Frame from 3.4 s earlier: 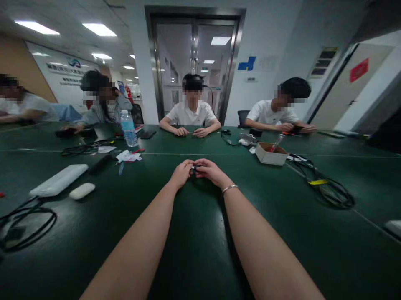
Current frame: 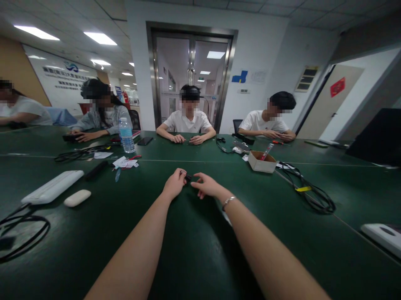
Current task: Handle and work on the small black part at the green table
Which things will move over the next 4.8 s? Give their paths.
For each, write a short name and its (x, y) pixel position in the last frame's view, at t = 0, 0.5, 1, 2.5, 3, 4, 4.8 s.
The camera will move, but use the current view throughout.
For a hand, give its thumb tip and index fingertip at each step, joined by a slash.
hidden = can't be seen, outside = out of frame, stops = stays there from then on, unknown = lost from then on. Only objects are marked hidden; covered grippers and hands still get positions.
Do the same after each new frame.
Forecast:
left hand: (183, 173)/(185, 174) (183, 167)/(182, 176) (182, 165)/(183, 176) (183, 166)/(183, 176) (182, 165)/(181, 176) (183, 168)/(184, 167) (183, 168)/(185, 167)
right hand: (192, 182)/(193, 175) (186, 173)/(187, 169) (189, 171)/(188, 167) (189, 170)/(190, 168) (188, 172)/(188, 167) (190, 167)/(192, 170) (190, 169)/(190, 170)

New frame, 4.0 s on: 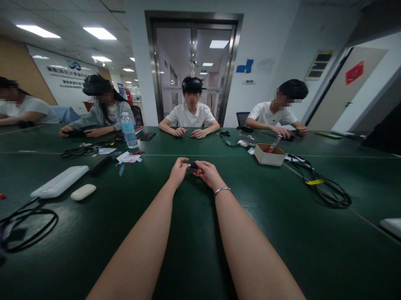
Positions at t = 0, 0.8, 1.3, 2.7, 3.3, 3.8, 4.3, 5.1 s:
right hand: (194, 161)/(196, 164) (194, 162)/(195, 163) (194, 163)/(195, 163) (194, 163)/(195, 163) (193, 163)/(194, 163) (194, 164)/(195, 163) (193, 166)/(194, 160) (190, 170)/(192, 164)

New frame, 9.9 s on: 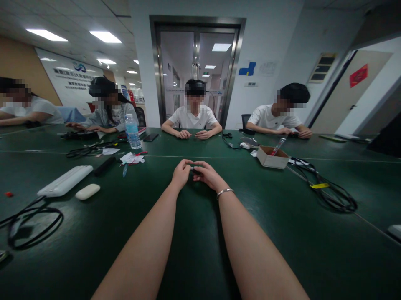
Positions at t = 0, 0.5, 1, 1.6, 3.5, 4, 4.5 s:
small black part: (194, 169) (194, 169) (194, 170) (194, 172) (204, 172) stops
right hand: (195, 169)/(194, 164) (194, 168)/(195, 164) (194, 170)/(194, 164) (191, 177)/(192, 167) (199, 174)/(199, 173) (198, 177)/(199, 173) (197, 178)/(197, 174)

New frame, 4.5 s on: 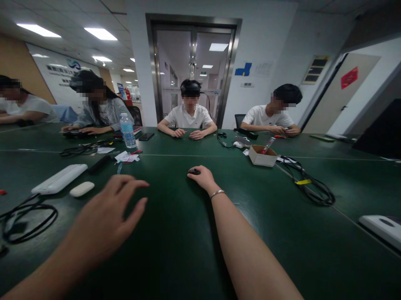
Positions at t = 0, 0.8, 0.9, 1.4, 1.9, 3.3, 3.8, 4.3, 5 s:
left hand: (155, 200)/(158, 187) (188, 170)/(188, 168) (188, 171)/(188, 169) (187, 169)/(187, 168) (187, 169)/(188, 168) (188, 168)/(188, 171) (189, 169)/(189, 169) (188, 170)/(189, 169) (186, 163)/(185, 177)
right hand: (189, 175)/(190, 172) (189, 173)/(189, 172) (189, 174)/(189, 171) (193, 170)/(194, 163) (194, 169)/(194, 165) (194, 168)/(193, 166) (194, 167)/(194, 166) (194, 170)/(194, 165) (193, 172)/(193, 165)

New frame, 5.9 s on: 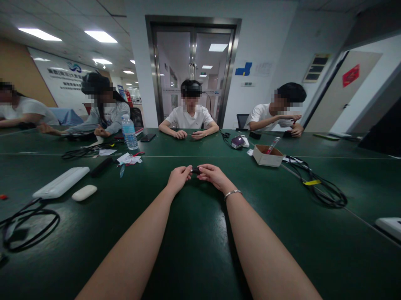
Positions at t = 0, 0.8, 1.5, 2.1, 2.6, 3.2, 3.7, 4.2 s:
left hand: (191, 166)/(191, 175) (189, 169)/(190, 164) (189, 168)/(191, 167) stops

